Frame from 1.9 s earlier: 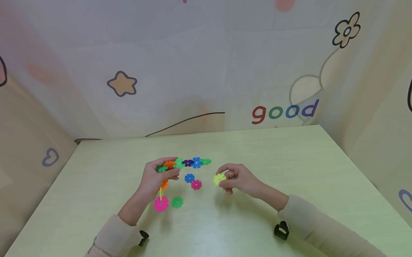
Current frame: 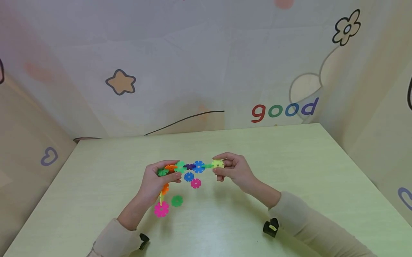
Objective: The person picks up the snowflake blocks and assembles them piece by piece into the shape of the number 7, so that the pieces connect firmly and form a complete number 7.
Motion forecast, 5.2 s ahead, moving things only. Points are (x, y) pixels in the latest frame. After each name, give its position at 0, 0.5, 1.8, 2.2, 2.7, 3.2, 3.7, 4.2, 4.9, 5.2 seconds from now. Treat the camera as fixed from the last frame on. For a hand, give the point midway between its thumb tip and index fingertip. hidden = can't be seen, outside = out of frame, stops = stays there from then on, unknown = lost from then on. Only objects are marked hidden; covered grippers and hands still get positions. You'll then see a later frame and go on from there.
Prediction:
multicolored snowflake block chain: (181, 166) (182, 167) (185, 169) (189, 174) (188, 182) stops
yellow snowflake block: (218, 165) (216, 168) (221, 165) (223, 167) (222, 169) (220, 167) (219, 170) stops
left hand: (184, 164) (184, 164) (185, 165) (188, 169) (199, 176) (204, 176) (207, 173) stops

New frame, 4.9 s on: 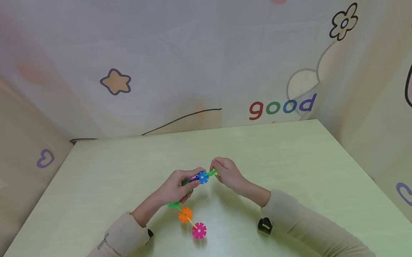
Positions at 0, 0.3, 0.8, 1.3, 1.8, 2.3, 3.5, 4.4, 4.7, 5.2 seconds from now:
multicolored snowflake block chain: (185, 183) (182, 182) (180, 181) (179, 183) (181, 184) (181, 183) (151, 186) (155, 187) (160, 187) (166, 189)
yellow snowflake block: (216, 172) (216, 170) (215, 165) (213, 167) (214, 168) (213, 167) (181, 160) (187, 163) (193, 168) (200, 175)
pink snowflake block: (195, 184) (195, 184) (195, 184) (195, 184) (195, 184) (195, 184) (193, 182) (202, 177) (208, 171) (214, 169)
left hand: (206, 174) (204, 173) (201, 173) (202, 174) (203, 175) (202, 174) (172, 170) (178, 173) (183, 175) (188, 180)
right hand: (213, 164) (211, 160) (213, 162) (213, 165) (214, 167) (212, 165) (197, 176) (204, 174) (210, 168) (214, 165)

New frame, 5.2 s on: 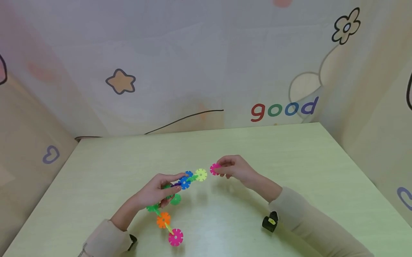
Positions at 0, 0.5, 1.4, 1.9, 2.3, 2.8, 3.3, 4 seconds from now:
multicolored snowflake block chain: (167, 188) (170, 188) (170, 189) (161, 190) (160, 194) (160, 195) (161, 194) (162, 192)
yellow snowflake block: (201, 175) (204, 177) (203, 176) (196, 177) (196, 183) (197, 188) (197, 187) (198, 183)
pink snowflake block: (215, 169) (216, 171) (212, 171) (205, 172) (205, 179) (207, 185) (206, 183) (206, 180)
blue snowflake block: (189, 174) (189, 174) (189, 174) (189, 174) (189, 174) (187, 174) (190, 173) (203, 164)
left hand: (189, 179) (192, 180) (192, 181) (184, 181) (183, 186) (183, 189) (183, 188) (185, 185)
right hand: (215, 165) (217, 168) (212, 170) (206, 165) (196, 164) (191, 171) (193, 171) (202, 161)

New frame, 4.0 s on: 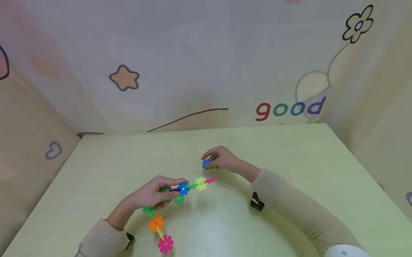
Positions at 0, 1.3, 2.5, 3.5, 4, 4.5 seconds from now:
multicolored snowflake block chain: (165, 191) (167, 188) (168, 187) (178, 200) (179, 201) (176, 204)
yellow snowflake block: (202, 183) (202, 178) (202, 175) stops
pink snowflake block: (210, 180) (210, 173) (211, 170) (208, 166) stops
blue snowflake block: (207, 163) (221, 167) (219, 168) (216, 160) (214, 159) (213, 162)
left hand: (188, 185) (190, 180) (191, 179) (201, 177) (205, 171) (205, 172)
right hand: (205, 161) (220, 162) (218, 160) (215, 155) (213, 155) (211, 158)

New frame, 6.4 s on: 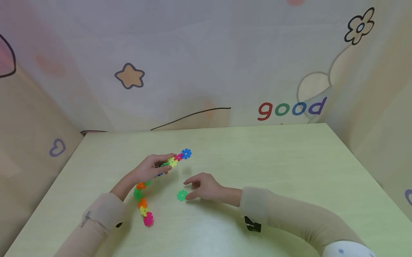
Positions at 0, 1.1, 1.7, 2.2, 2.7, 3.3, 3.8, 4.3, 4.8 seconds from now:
multicolored snowflake block chain: (148, 181) (157, 180) (166, 183) (168, 184) (171, 189) (173, 190) (174, 190) (183, 189) (184, 189)
yellow snowflake block: (173, 161) (184, 166) (194, 171) (196, 174) (200, 175) (198, 175) (199, 172) (212, 180) (214, 182)
pink snowflake block: (179, 157) (191, 162) (201, 168) (204, 171) (206, 172) (206, 174) (207, 172) (219, 177) (221, 179)
blue snowflake block: (186, 153) (199, 160) (210, 167) (213, 170) (215, 171) (214, 174) (216, 172) (227, 175) (229, 179)
green snowflake block: (182, 195) (217, 182) (225, 165) (224, 167) (224, 169) (223, 172) (224, 170) (235, 172) (237, 176)
left hand: (179, 160) (190, 163) (198, 168) (202, 170) (210, 171) (215, 173) (214, 170) (183, 167) (164, 172)
right hand: (188, 187) (219, 177) (228, 163) (226, 165) (227, 167) (226, 172) (227, 170) (236, 171) (239, 175)

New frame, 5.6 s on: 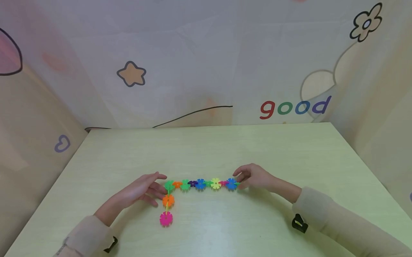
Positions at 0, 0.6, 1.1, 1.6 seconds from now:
multicolored snowflake block chain: (185, 185) (195, 176) (206, 170) (212, 171)
yellow snowflake block: (216, 183) (222, 189) (225, 192) (225, 198)
pink snowflake block: (223, 183) (229, 192) (231, 198) (228, 206)
blue snowflake block: (232, 184) (237, 196) (237, 205) (232, 215)
green snowflake block: (238, 183) (246, 202) (244, 215) (236, 225)
left hand: (169, 173) (179, 159) (193, 149) (203, 145)
right hand: (235, 178) (234, 190) (234, 194) (231, 196)

